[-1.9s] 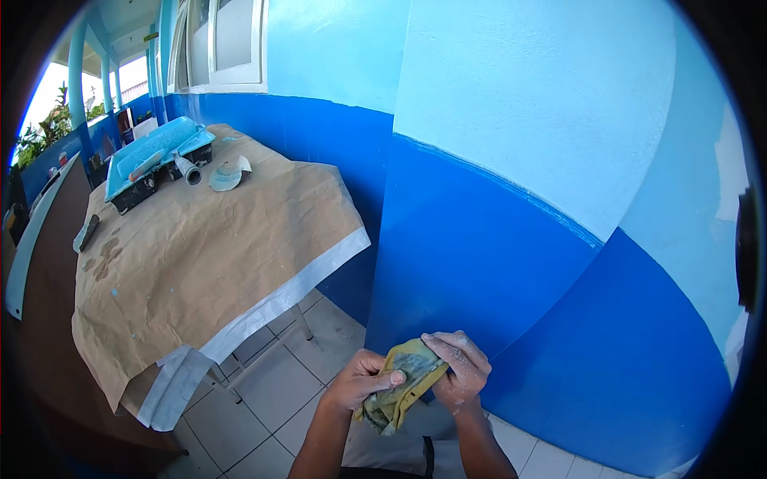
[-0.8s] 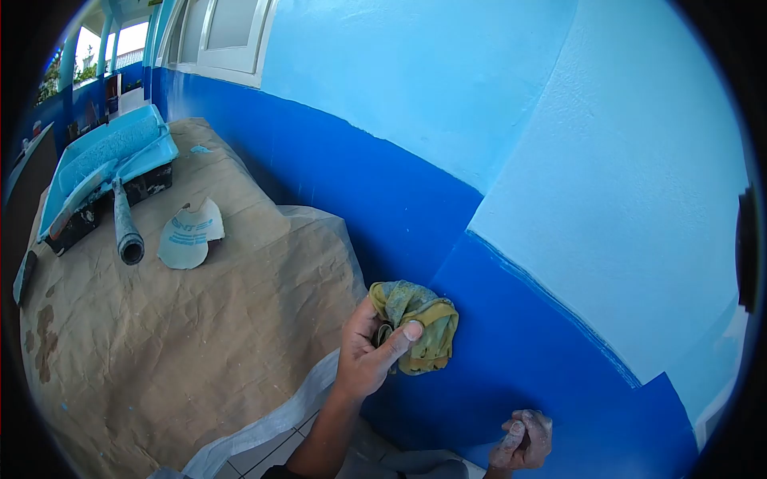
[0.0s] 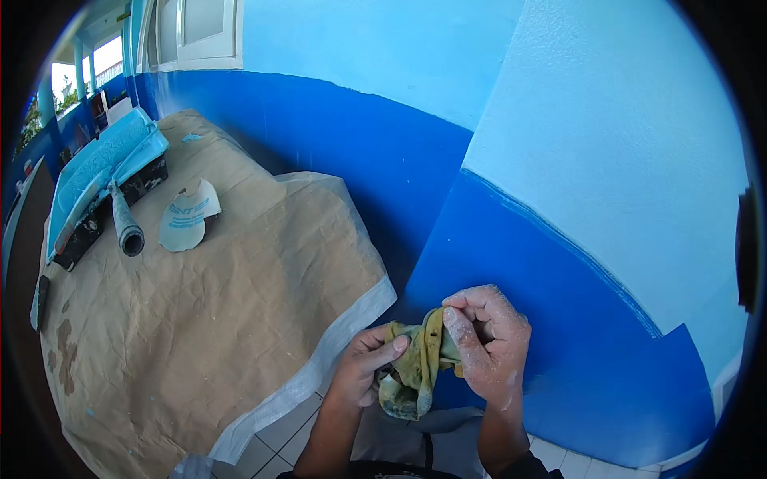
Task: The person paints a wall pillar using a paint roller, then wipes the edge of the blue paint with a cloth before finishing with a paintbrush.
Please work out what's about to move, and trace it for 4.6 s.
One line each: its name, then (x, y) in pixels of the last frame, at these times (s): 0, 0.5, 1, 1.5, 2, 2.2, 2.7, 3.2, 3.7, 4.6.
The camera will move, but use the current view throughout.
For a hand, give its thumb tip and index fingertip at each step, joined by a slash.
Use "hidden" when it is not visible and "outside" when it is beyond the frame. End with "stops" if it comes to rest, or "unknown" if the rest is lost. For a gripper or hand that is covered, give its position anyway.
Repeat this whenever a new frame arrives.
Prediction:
yellow paint-stained cloth: (418, 362) (414, 364) (378, 250) (427, 189) (437, 196) (439, 202) (443, 208) (450, 216) (470, 231) (526, 267)
left hand: (402, 335)/(413, 333) (413, 357)/(425, 344) (365, 239)/(381, 235) (455, 197)/(448, 194) (480, 219)/(468, 209) (482, 229)/(466, 220) (493, 230)/(480, 223) (494, 238)/(486, 235) (514, 253)/(508, 247) (568, 286)/(553, 273)
right hand: (451, 312)/(453, 304) (425, 330)/(427, 311) (565, 371)/(566, 355) (540, 365)/(550, 355) (540, 372)/(546, 360) (546, 364)/(548, 355) (548, 370)/(551, 356) (546, 370)/(553, 359) (545, 371)/(549, 360) (558, 388)/(562, 380)

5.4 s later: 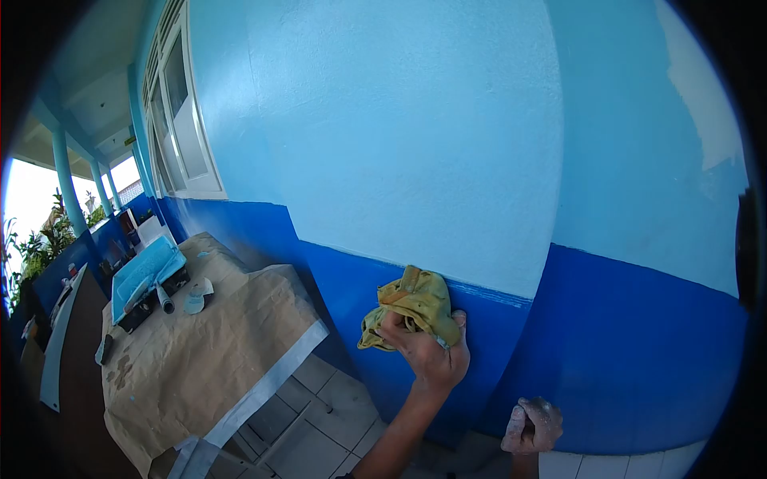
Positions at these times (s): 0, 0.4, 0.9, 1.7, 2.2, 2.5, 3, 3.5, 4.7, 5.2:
yellow paint-stained cloth: (412, 307) (441, 317) (471, 323) (477, 328) (476, 440) (452, 454) (417, 456) (397, 465) (320, 323) (332, 316)
left hand: (462, 312)/(451, 307) (490, 322)/(478, 318) (514, 332)/(505, 330) (518, 341)/(509, 336) (442, 430)/(467, 406) (424, 440)/(451, 419) (404, 437)/(428, 439) (396, 454)/(391, 456) (306, 349)/(331, 336) (315, 342)/(340, 327)
right hand: (522, 407)/(523, 399) (545, 415)/(545, 407) (568, 419)/(570, 412) (576, 439)/(577, 434) (529, 458)/(519, 433) (495, 443)/(480, 437) (452, 444)/(436, 443) (422, 450)/(407, 448) (314, 292)/(312, 282) (340, 293)/(331, 264)

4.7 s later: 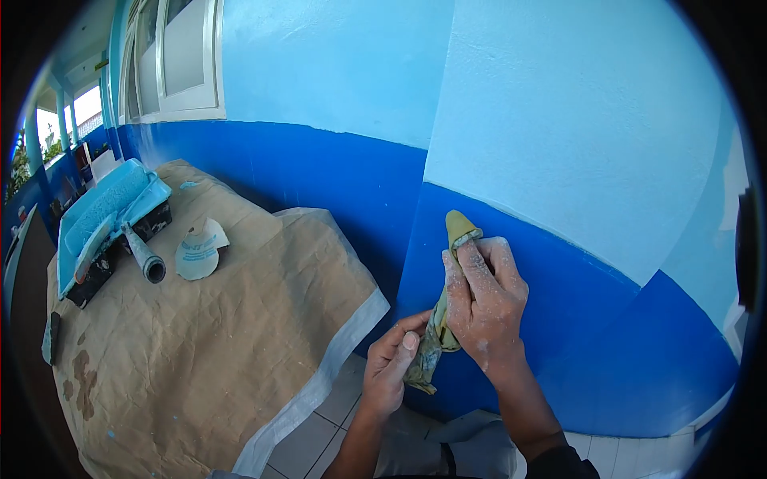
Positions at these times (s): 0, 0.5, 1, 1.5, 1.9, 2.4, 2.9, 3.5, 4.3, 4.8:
yellow paint-stained cloth: (447, 299) (449, 288) (451, 307) (521, 237) (563, 257) (596, 276) (597, 279) (630, 300) (627, 332) (625, 321)
left hand: (412, 334)/(432, 312) (424, 323)/(441, 300) (438, 328)/(453, 303) (502, 318)/(477, 259) (564, 317)/(541, 256) (599, 333)/(577, 275) (600, 336)/(578, 279) (627, 353)/(615, 298) (611, 382)/(588, 340) (615, 384)/(586, 341)
right hand: (456, 259)/(459, 245) (461, 259)/(460, 221) (462, 254)/(456, 217) (523, 277)/(526, 242) (555, 300)/(565, 265) (583, 318)/(595, 285) (582, 323)/(597, 285) (616, 333)/(630, 307) (638, 318)/(631, 307) (633, 308)/(639, 299)

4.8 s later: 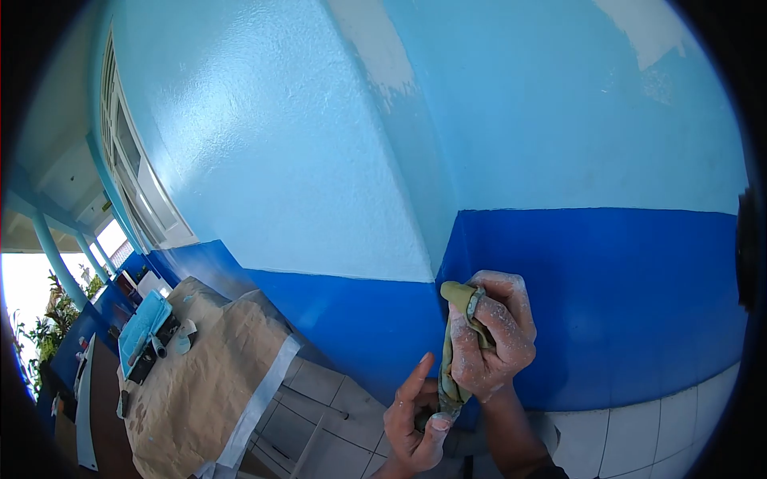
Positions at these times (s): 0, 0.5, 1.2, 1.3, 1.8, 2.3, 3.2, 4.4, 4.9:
yellow paint-stained cloth: (457, 327) (452, 319) (405, 449) (373, 457) outside outside outside outside (367, 473)
wide light-blue paintbrush: (140, 346) (140, 346) (140, 346) (140, 346) (140, 346) (136, 350) (127, 332) (131, 284) (261, 312)
left hand: (441, 418)/(416, 357) (441, 411)/(419, 353) (373, 436)/(383, 426) (354, 444)/(365, 431) outside outside outside (290, 477)/(299, 476) (352, 453)/(359, 455)
right hand: (457, 309)/(461, 293) (460, 301)/(459, 288) (417, 446)/(417, 433) (390, 471)/(387, 453) (218, 451)/(208, 444) (138, 357)/(131, 356) (124, 331)/(119, 331) (143, 301)/(147, 289) (313, 416)/(313, 393)

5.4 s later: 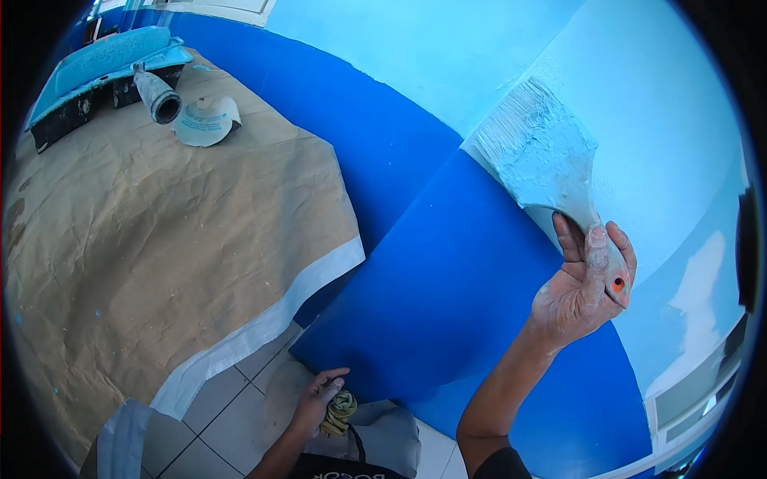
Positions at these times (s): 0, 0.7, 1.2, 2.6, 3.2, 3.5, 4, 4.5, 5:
yellow paint-stained cloth: (339, 412) (352, 399) (353, 401) (351, 402) (356, 402) (360, 403) (366, 405) (369, 409) (372, 411)
wide light-blue paintbrush: (548, 162) (536, 163) (542, 162) (539, 169) (546, 179) (550, 186) (553, 194) (579, 223) (574, 206)
left hand: (341, 379)/(347, 374) (361, 369)/(358, 349) (360, 370)/(357, 353) (358, 370)/(357, 356) (363, 371)/(361, 356) (366, 372)/(363, 356) (371, 374)/(367, 360) (376, 379)/(373, 363) (381, 380)/(378, 364)
right hand: (600, 234)/(607, 221) (596, 239)/(603, 225) (598, 244)/(604, 231) (599, 243)/(607, 230) (601, 250)/(608, 240) (601, 257)/(607, 245) (599, 260)/(606, 251) (617, 297)/(625, 284) (617, 283)/(623, 268)

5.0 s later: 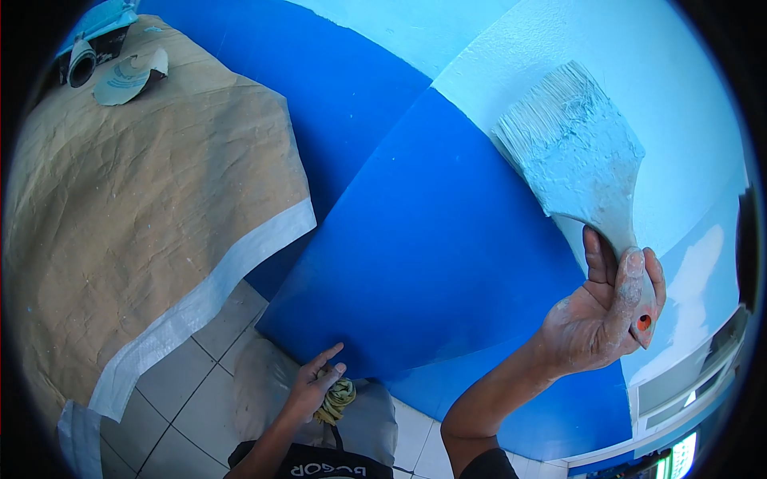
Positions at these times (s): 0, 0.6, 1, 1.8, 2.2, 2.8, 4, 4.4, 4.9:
yellow paint-stained cloth: (337, 400) (339, 401) (341, 403) (350, 410) (348, 408) (355, 412) (365, 419) stops
wide light-blue paintbrush: (582, 158) (580, 178) (589, 196) (616, 222) (595, 201) (610, 239) (620, 248) (611, 240) (613, 254)
left hand: (345, 366)/(342, 347) (346, 369)/(344, 351) (351, 370)/(349, 351) (361, 377)/(359, 359) (357, 378)/(355, 359) (367, 382)/(363, 363) (378, 389)/(374, 370) stops
right hand: (635, 265)/(640, 246) (630, 272)/(636, 259) (631, 289)/(638, 275) (646, 323)/(651, 303) (637, 295)/(640, 278) (639, 329)/(642, 312) (645, 346)/(652, 325) (639, 330)/(646, 311) (639, 339)/(644, 325)

